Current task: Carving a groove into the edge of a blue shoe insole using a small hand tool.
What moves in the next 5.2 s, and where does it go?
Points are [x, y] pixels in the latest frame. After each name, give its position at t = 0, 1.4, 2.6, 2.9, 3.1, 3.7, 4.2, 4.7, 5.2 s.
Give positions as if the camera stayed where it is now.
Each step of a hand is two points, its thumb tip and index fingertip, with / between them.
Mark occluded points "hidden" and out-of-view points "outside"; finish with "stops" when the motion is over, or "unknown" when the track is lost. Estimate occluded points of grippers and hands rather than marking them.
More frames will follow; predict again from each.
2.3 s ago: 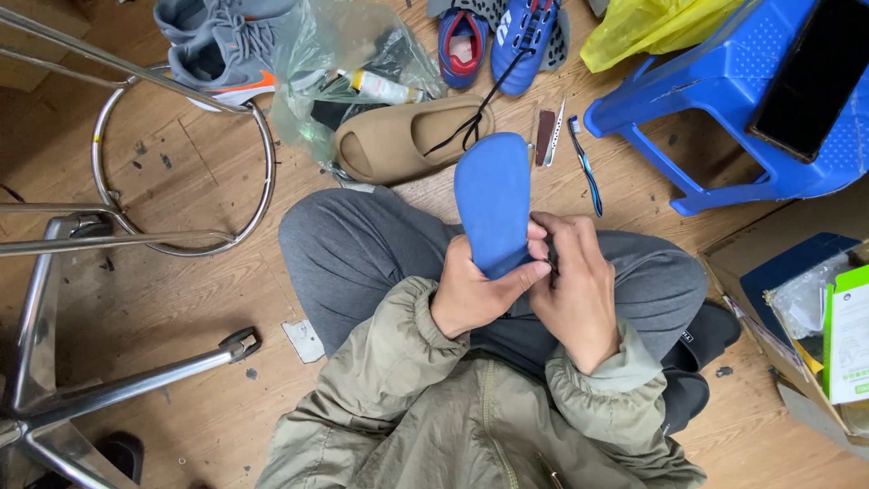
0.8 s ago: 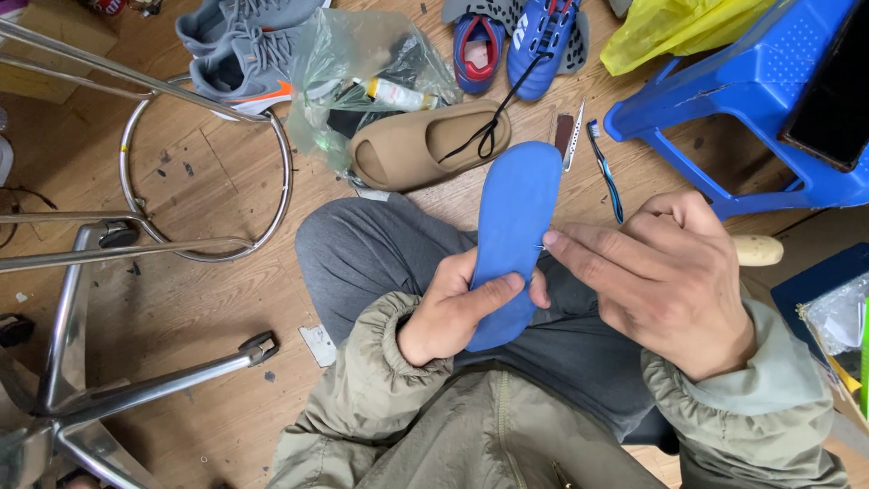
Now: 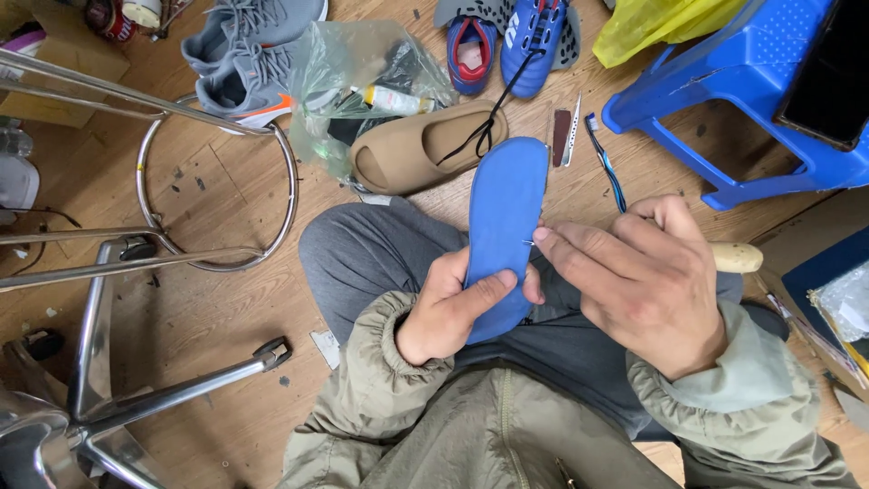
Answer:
wooden-handled carving tool: [730, 257] [738, 274] [746, 282] [747, 291] [749, 285] [746, 291] [746, 285] [744, 281] [754, 277]
left hand: [509, 282]/[529, 269] [511, 280]/[544, 237] [509, 282]/[535, 273] stops
right hand: [579, 263]/[543, 228] [583, 261]/[559, 242] [580, 258]/[563, 239] [558, 257]/[563, 241] [563, 256]/[564, 243] [568, 256]/[565, 242] [576, 255]/[567, 235] [571, 252]/[565, 232] [578, 247]/[569, 230]

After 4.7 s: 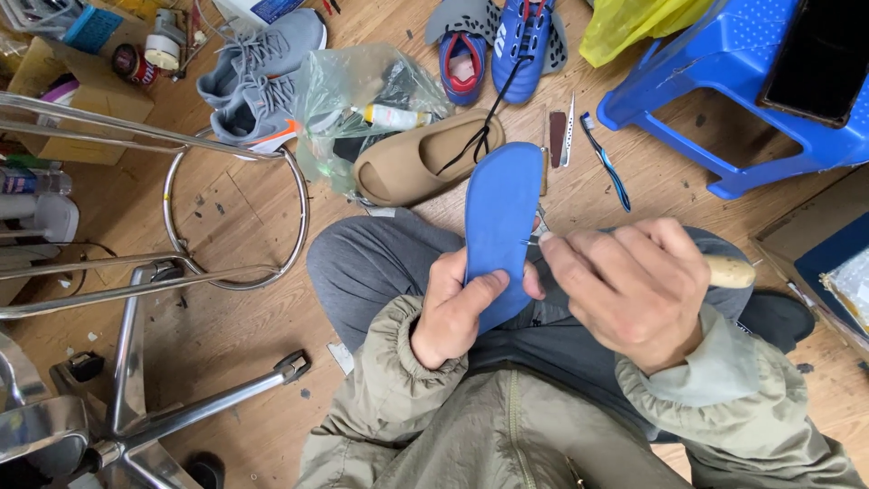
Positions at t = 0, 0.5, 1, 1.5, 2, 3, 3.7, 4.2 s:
blue shoe insole: [498, 236] [498, 237] [504, 237] [503, 236] [506, 238] [514, 240] [517, 242] [521, 241]
wooden-handled carving tool: [724, 272] [732, 267] [745, 248] [746, 246] [752, 243] [730, 262] [743, 260] [748, 252]
left hand: [501, 281]/[526, 274] [499, 282]/[527, 275] [503, 281]/[527, 277] [501, 284]/[529, 274] [501, 282]/[529, 272] [509, 283]/[532, 266] [507, 283]/[537, 264] [511, 296]/[544, 265]
right hand: [555, 252]/[546, 234] [561, 247]/[550, 231] [563, 231]/[560, 231] [562, 229]/[558, 232] [563, 229]/[556, 232] [545, 243]/[553, 231] [550, 241]/[562, 229] [576, 225]/[569, 212]

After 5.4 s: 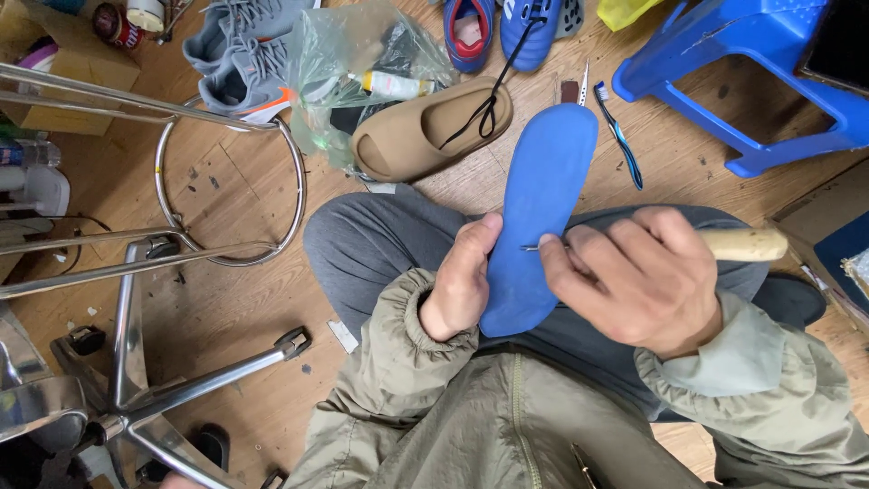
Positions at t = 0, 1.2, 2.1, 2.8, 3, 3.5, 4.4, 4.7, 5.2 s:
blue shoe insole: [538, 217] [547, 224] [554, 218] [554, 266] [553, 290] [548, 342] [555, 381] [537, 405] [522, 409]
wooden-handled carving tool: [736, 244] [745, 252] [796, 241] [825, 344] [807, 393] [837, 450] outside outside outside
left hand: [489, 221]/[529, 239] [503, 224]/[540, 245] [510, 218]/[560, 231] [505, 256]/[554, 265] [503, 279]/[547, 301] [501, 330]/[553, 349] [506, 376]/[554, 391] [495, 385]/[516, 426] [485, 400]/[549, 408]
right hand: [561, 227]/[549, 236] [567, 230]/[553, 242] [569, 222]/[574, 219] [592, 292]/[571, 296] [581, 339]/[562, 344] [590, 376]/[564, 384] [584, 403]/[573, 421] [571, 414]/[552, 425] [528, 434]/[542, 428]

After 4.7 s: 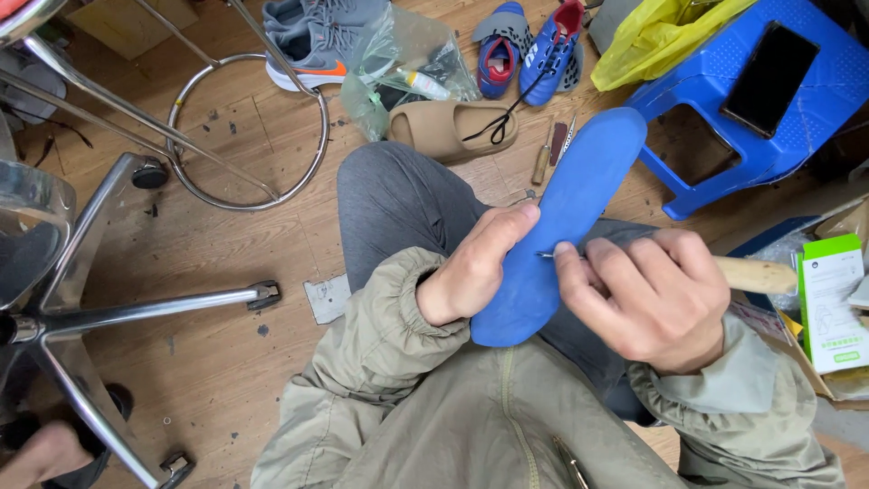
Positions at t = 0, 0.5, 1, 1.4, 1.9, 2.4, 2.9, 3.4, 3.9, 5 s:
blue shoe insole: [558, 227] [543, 235] [538, 226] [517, 177] [498, 124] [489, 113] [481, 116] stops
wooden-handled carving tool: [750, 276] [743, 268] [718, 256] [739, 220] [619, 184] [619, 160] [621, 158] [616, 164] [618, 162] [623, 168]
left hand: [528, 209]/[534, 251] [518, 219]/[562, 242] [511, 211]/[557, 220] [487, 160]/[531, 185] [491, 151]/[515, 90] [437, 123]/[493, 72] [432, 132]/[474, 74] [434, 139]/[479, 79] stops
right hand: [582, 236]/[567, 245] [544, 257]/[558, 246] [542, 240]/[547, 241] [614, 187]/[597, 158] [531, 149]/[526, 133] [518, 144]/[511, 121] [516, 142]/[511, 121] [515, 147]/[511, 124] [517, 140]/[516, 117] [519, 148]/[515, 118]

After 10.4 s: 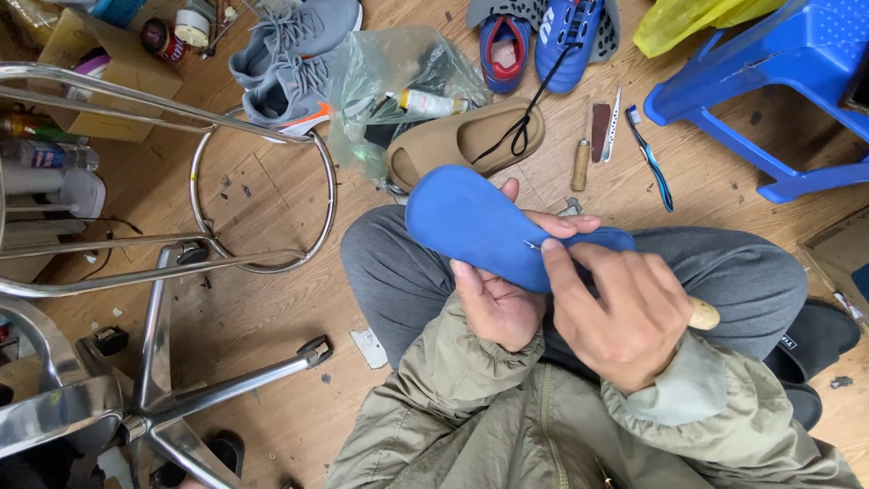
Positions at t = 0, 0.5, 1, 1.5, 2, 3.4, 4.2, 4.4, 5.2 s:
wooden-handled carving tool: [701, 314] [706, 314] [706, 315] [703, 314] [705, 316] [686, 327] [684, 323] [684, 325] [677, 324]
right hand: [567, 259]/[551, 243] [567, 258]/[556, 243] [571, 258]/[556, 243] [568, 263]/[552, 247] [567, 262]/[553, 243] [549, 282]/[536, 258] [547, 280]/[531, 257] [544, 279]/[532, 256] [542, 280]/[531, 263]

